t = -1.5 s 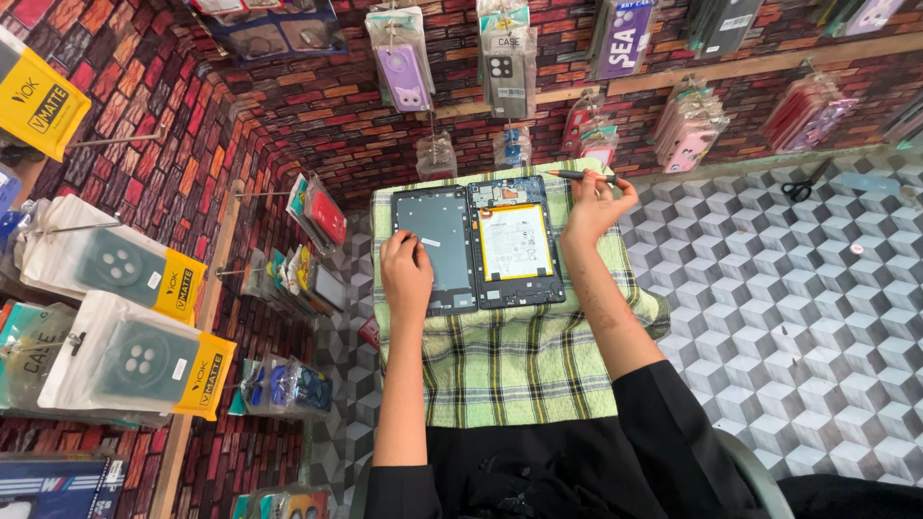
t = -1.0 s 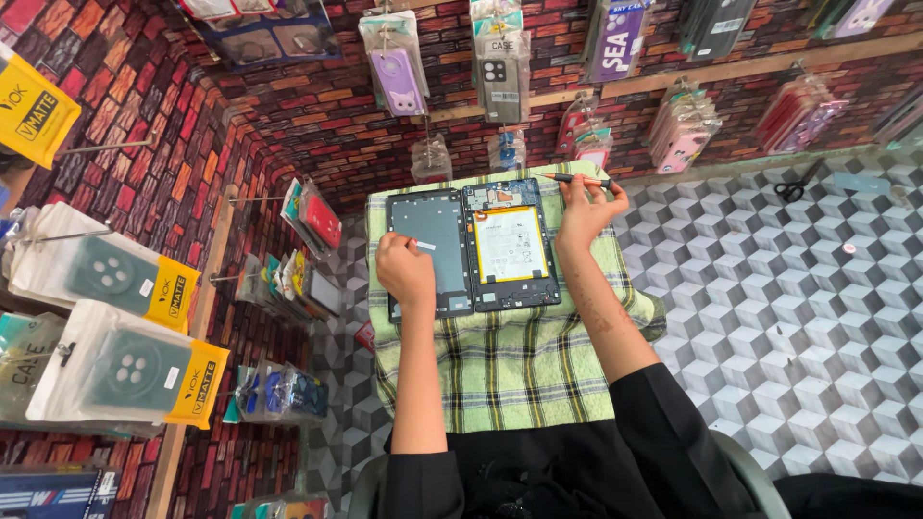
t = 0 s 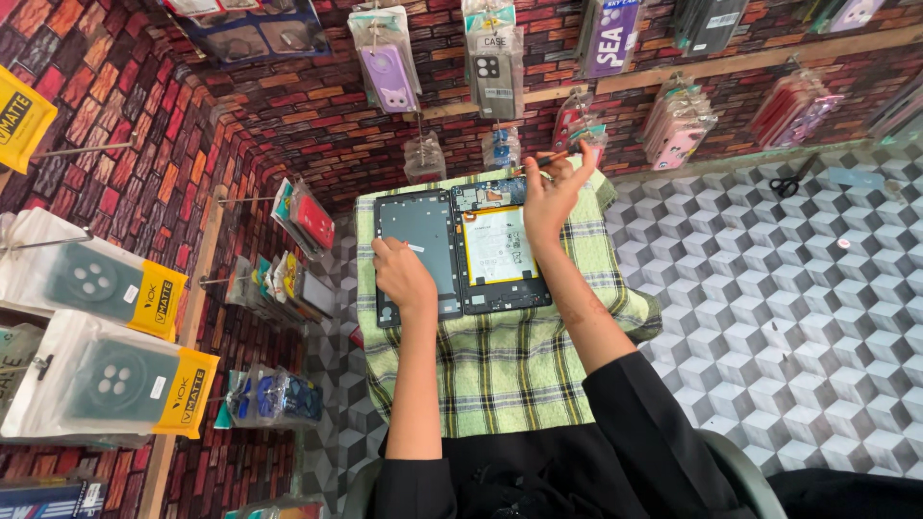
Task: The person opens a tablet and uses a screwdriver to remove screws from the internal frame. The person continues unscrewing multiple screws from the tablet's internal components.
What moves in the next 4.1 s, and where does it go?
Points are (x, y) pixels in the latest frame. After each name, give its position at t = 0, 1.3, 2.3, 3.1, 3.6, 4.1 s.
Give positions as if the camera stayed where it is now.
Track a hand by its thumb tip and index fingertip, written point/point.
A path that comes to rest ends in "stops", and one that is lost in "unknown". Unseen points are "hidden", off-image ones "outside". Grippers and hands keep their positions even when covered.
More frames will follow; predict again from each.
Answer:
black and orange screwdriver: (552, 159) (522, 161) (514, 160) (519, 160) (511, 161) (509, 160)
left hand: (400, 242)/(391, 250) (437, 240)/(433, 243) (453, 243)/(433, 250) (438, 242)/(429, 242) (447, 236)/(440, 231) (446, 219)/(437, 219)
right hand: (528, 161)/(582, 140) (507, 168)/(536, 134) (511, 172)/(524, 137) (510, 168)/(531, 134) (511, 174)/(521, 141) (509, 174)/(516, 144)

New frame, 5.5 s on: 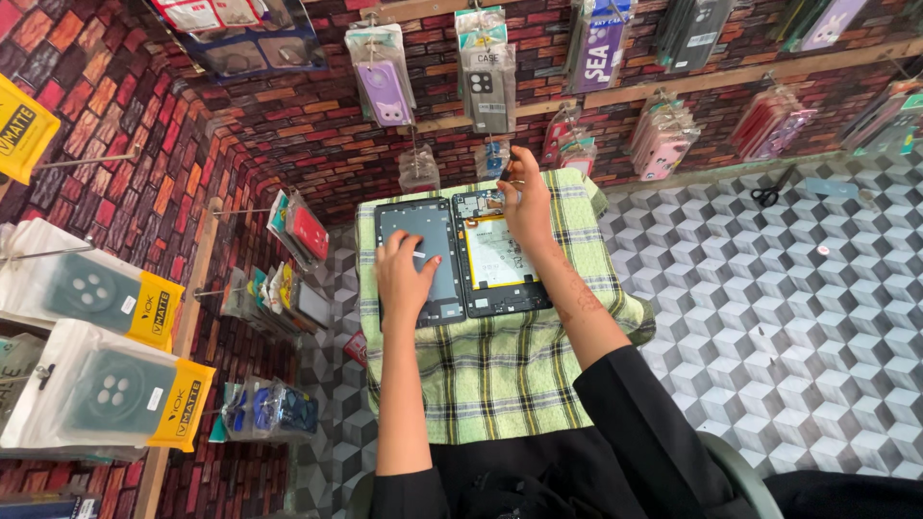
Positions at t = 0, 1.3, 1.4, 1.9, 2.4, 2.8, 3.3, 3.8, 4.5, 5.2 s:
right hand: (507, 188)/(514, 150) (509, 184)/(529, 143) (500, 185)/(527, 146) (506, 183)/(527, 147) (510, 181)/(533, 144) (510, 180)/(533, 145) (513, 181)/(540, 145) (519, 182)/(543, 146) (493, 192)/(503, 159) (504, 183)/(523, 149)

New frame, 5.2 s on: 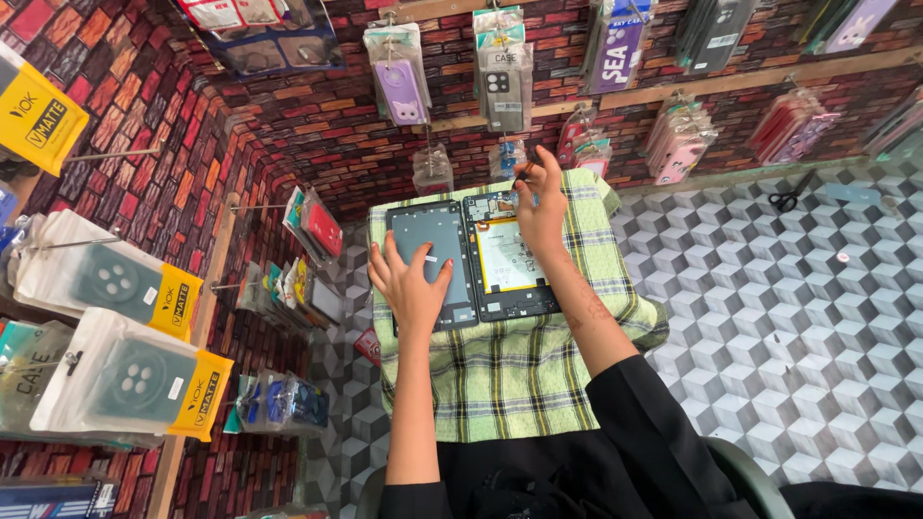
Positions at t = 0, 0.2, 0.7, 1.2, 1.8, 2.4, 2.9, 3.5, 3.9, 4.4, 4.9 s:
left hand: (447, 264)/(428, 248) (448, 264)/(427, 248) (448, 264)/(403, 244) stops
right hand: (520, 183)/(540, 149) (525, 179)/(554, 147) (525, 180)/(557, 151) (529, 182)/(561, 157) (529, 181)/(559, 155) (529, 181)/(561, 156) (530, 180)/(560, 154) (529, 182)/(561, 155) (508, 190)/(542, 158) (508, 192)/(534, 161) (505, 193)/(529, 160)

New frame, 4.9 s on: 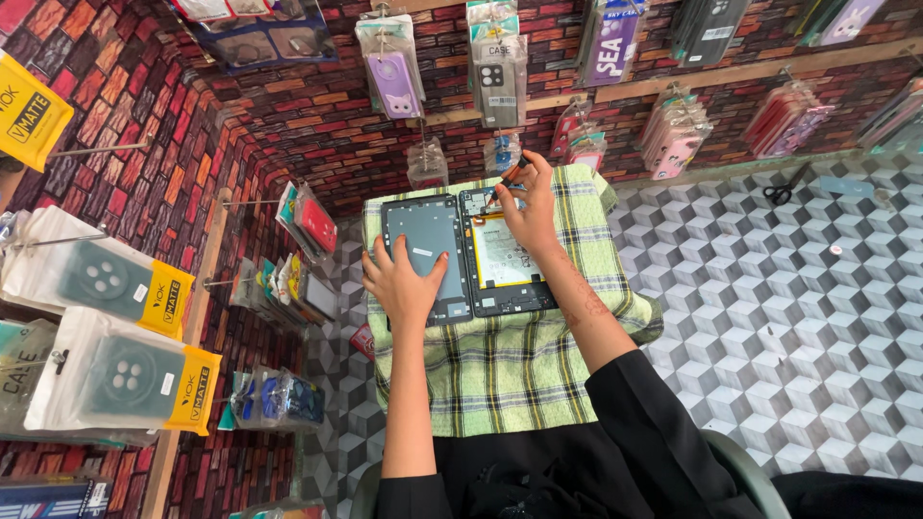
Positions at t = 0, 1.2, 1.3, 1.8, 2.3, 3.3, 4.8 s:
black and orange screwdriver: (511, 173) (530, 176) (531, 178) (526, 178) (486, 186) (532, 174) (500, 156)
right hand: (500, 185)/(525, 152) (516, 179)/(552, 156) (516, 182)/(552, 159) (512, 181)/(547, 157) (472, 199)/(499, 166) (517, 177)/(553, 159) (499, 178)/(507, 141)

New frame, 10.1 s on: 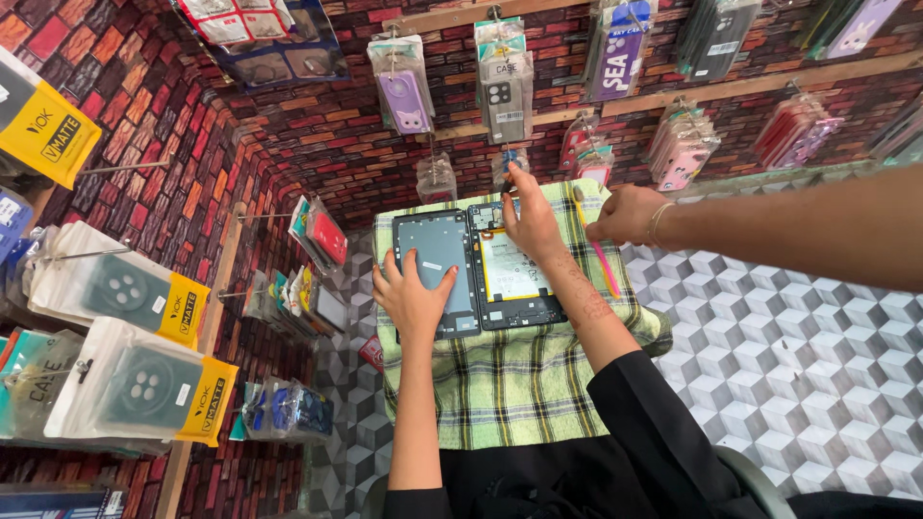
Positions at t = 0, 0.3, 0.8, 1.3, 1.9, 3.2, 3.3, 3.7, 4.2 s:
black and orange screwdriver: (508, 182) (512, 183) (521, 176) (523, 177) (524, 179) (503, 198) (497, 202) (511, 190) (532, 177)
left hand: (454, 271)/(411, 251) (454, 270)/(410, 251) (454, 270)/(411, 250) (453, 269)/(411, 249) (453, 269)/(411, 250) (472, 234)/(460, 215) (474, 234)/(464, 216) (459, 233)/(466, 222) (462, 238)/(468, 226)
right hand: (505, 195)/(512, 163) (502, 194)/(514, 163) (514, 191)/(536, 154) (518, 189)/(540, 156) (520, 190)/(543, 169) (506, 208)/(527, 186) (502, 213)/(521, 192) (512, 198)/(538, 181) (529, 186)/(555, 170)

